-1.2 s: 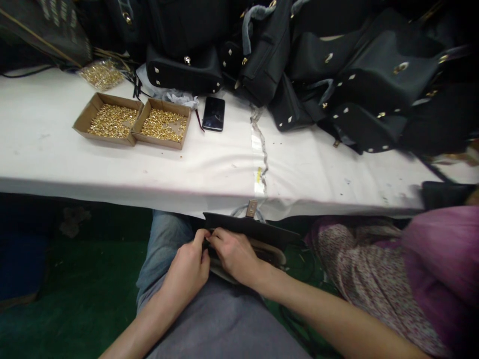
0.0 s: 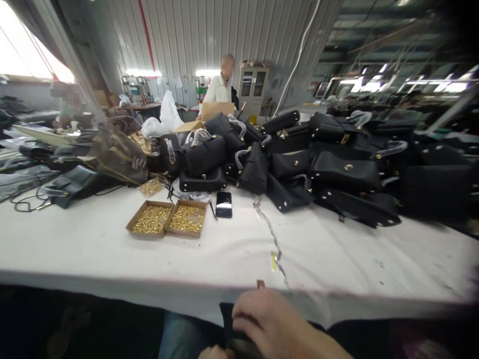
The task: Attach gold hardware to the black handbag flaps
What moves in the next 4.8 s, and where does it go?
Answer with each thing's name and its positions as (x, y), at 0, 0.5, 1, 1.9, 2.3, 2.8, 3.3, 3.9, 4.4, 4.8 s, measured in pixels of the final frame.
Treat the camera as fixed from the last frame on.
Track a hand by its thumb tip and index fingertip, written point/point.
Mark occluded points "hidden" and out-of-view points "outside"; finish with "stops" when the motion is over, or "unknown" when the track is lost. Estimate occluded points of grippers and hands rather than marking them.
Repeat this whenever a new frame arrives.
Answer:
black handbag with gold clasp: (243, 337) (259, 354) outside outside outside outside outside outside outside outside
right hand: (236, 322)/(234, 324) (191, 227)/(193, 222) (190, 217)/(191, 219) (225, 334)/(215, 338) outside outside outside outside outside outside

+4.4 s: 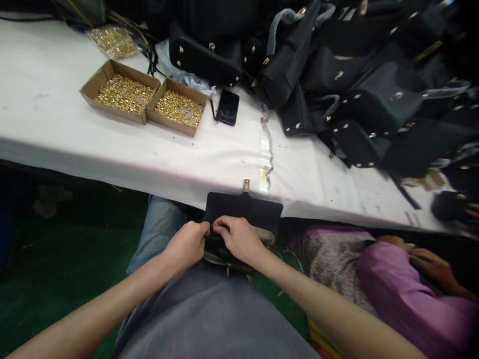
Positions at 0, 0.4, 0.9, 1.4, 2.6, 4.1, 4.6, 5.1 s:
black handbag with gold clasp: (241, 233) (240, 238) (240, 239) (242, 240) (245, 240) (239, 248) (243, 249) (241, 253)
left hand: (200, 237)/(207, 241) (201, 240)/(209, 245) (202, 241)/(208, 244) (203, 241)/(206, 232) (201, 244)/(206, 233) (200, 249)/(206, 236) (203, 250)/(214, 247) (208, 253)/(221, 249)
right hand: (217, 228)/(213, 230) (212, 233)/(212, 236) (215, 237)/(211, 241) (214, 234)/(210, 237) (213, 241)/(209, 246) (210, 248)/(210, 246) (213, 251)/(212, 251) (216, 249)/(212, 250)

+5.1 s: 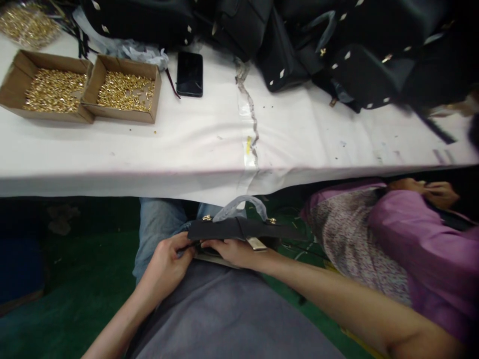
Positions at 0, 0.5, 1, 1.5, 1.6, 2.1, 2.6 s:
left hand: (195, 247)/(209, 241) (194, 247)/(202, 247) (195, 248)/(201, 247) (191, 248)/(200, 248) (190, 247)/(200, 247) (193, 242)/(204, 237) (195, 240)/(202, 236)

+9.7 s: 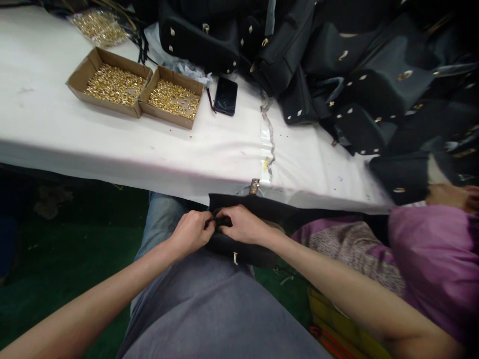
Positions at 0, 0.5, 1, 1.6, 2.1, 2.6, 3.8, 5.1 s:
right hand: (222, 227)/(212, 224) (224, 228)/(217, 229) (221, 226)/(217, 232) (221, 232)/(213, 228) (221, 228)/(216, 227) (221, 228)/(212, 225) (225, 228)/(221, 229) (223, 229)/(214, 228)

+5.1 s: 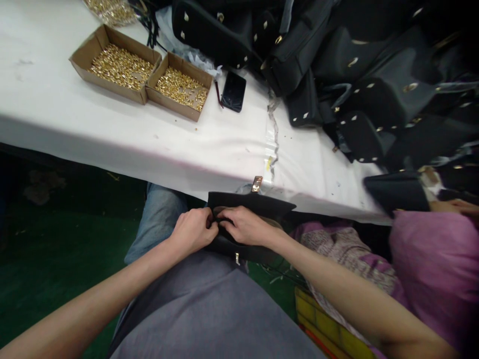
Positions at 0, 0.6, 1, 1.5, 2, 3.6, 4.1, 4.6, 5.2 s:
black handbag with gold clasp: (246, 231) (252, 235) (254, 238) (249, 237) (250, 241) hidden hidden hidden (252, 240)
left hand: (214, 223)/(212, 225) (221, 222)/(227, 212) (224, 225)/(231, 218) (223, 224)/(228, 219) (223, 224)/(227, 220) unknown
right hand: (223, 225)/(214, 223) (225, 224)/(219, 225) (231, 228)/(225, 229) (227, 227)/(223, 229) (227, 228)/(223, 228) (175, 124)/(172, 131) (126, 80)/(130, 77) (120, 47)/(121, 51) (229, 209)/(222, 209)

